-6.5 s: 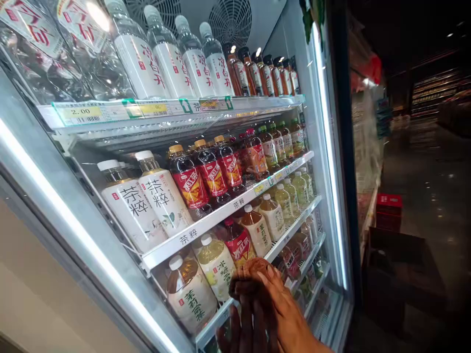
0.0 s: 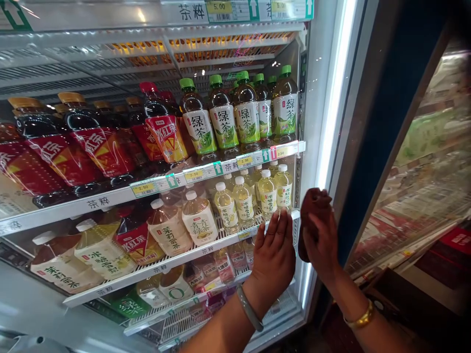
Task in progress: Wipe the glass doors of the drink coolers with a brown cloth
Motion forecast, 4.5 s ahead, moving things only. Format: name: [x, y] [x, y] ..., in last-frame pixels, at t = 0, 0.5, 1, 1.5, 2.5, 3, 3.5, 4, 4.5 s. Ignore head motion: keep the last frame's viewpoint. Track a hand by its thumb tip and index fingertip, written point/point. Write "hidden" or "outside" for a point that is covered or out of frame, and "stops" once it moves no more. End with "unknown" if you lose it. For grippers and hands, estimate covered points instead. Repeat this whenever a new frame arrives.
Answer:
brown cloth: [314, 208] [307, 212] [277, 227] [247, 243] [185, 276] [154, 286] [130, 303] [94, 319] hidden
left hand: [282, 243]/[289, 219] [271, 254]/[273, 230] [248, 265]/[247, 243] [201, 286]/[195, 265] [127, 318]/[104, 301] [97, 334]/[69, 320] [72, 343]/[34, 335] outside outside
right hand: [301, 230]/[304, 216] [295, 234]/[295, 222] unknown

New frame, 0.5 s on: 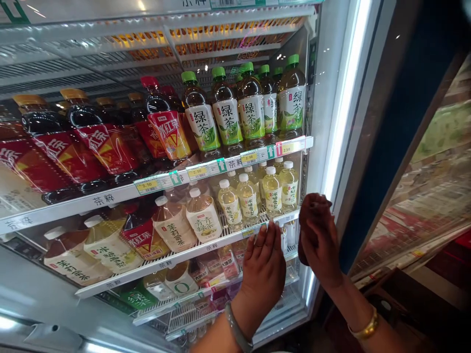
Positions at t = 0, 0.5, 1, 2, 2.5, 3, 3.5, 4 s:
brown cloth: [313, 211] [283, 226] [251, 241] [189, 273] [158, 282] [136, 297] [102, 312] hidden
left hand: [276, 253]/[278, 229] [252, 264]/[251, 242] [205, 283]/[198, 262] [134, 312]/[110, 295] [106, 325]/[78, 312] [83, 333]/[46, 325] [55, 346]/[10, 343] outside

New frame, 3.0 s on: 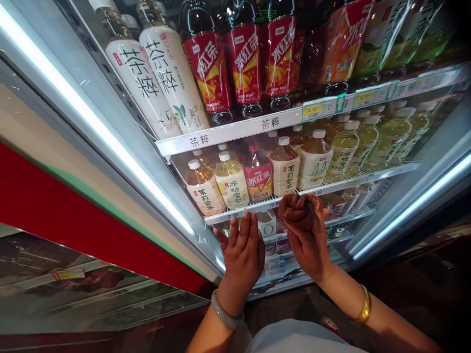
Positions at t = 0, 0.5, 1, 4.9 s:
brown cloth: [294, 212] [275, 218] hidden hidden
left hand: [255, 234]/[254, 217] [234, 240]/[229, 226] [217, 246]/[207, 234] [321, 191]/[349, 162]
right hand: [285, 229]/[278, 223] [264, 234]/[259, 231] unknown

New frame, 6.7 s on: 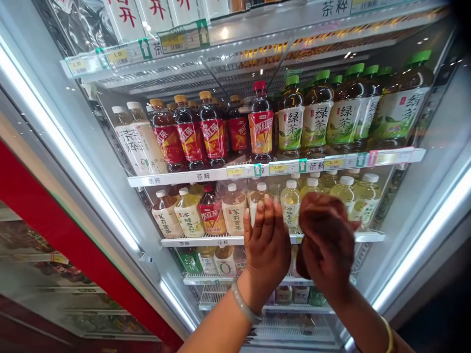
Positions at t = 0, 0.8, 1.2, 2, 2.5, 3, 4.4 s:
brown cloth: [320, 218] [370, 203] [367, 188] [370, 199] [390, 193] [468, 143] outside
left hand: [278, 230]/[276, 206] [308, 223]/[315, 195] [308, 222]/[316, 196] [347, 226]/[351, 197] [362, 223]/[371, 196] [442, 175]/[447, 134] outside
right hand: [307, 233]/[303, 223] [346, 223]/[351, 211] [351, 213]/[351, 206] [361, 223]/[356, 219] [380, 218]/[379, 208] [441, 172]/[444, 160] outside

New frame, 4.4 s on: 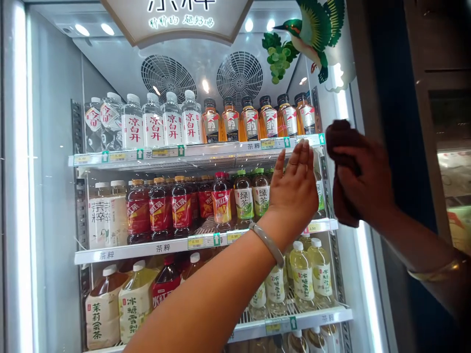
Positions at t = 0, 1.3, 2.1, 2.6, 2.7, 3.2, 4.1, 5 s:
brown cloth: [341, 155] [272, 147] [216, 156] [181, 146] [195, 138] [166, 147] [123, 160] [96, 182]
left hand: [309, 179]/[312, 151] [253, 170]/[253, 144] [207, 175]/[209, 146] [172, 175]/[174, 148] [165, 175]/[163, 146] [135, 181]/[135, 152] [90, 192]/[92, 163] [64, 210]/[73, 179]
right hand: [340, 174]/[334, 157] [276, 169]/[266, 155] [223, 175]/[210, 160] [192, 172]/[178, 159] [201, 168]/[187, 153] [168, 179]/[154, 161] [129, 191]/[110, 173] [100, 211]/[86, 194]

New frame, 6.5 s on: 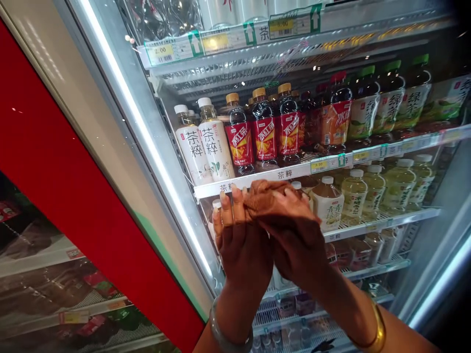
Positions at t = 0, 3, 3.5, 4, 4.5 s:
brown cloth: [269, 201] hidden [446, 200] [454, 200] outside
left hand: [257, 226]/[251, 197] [376, 228]/[393, 200] [417, 226]/[438, 196] [448, 223]/[469, 191] [468, 212]/outside

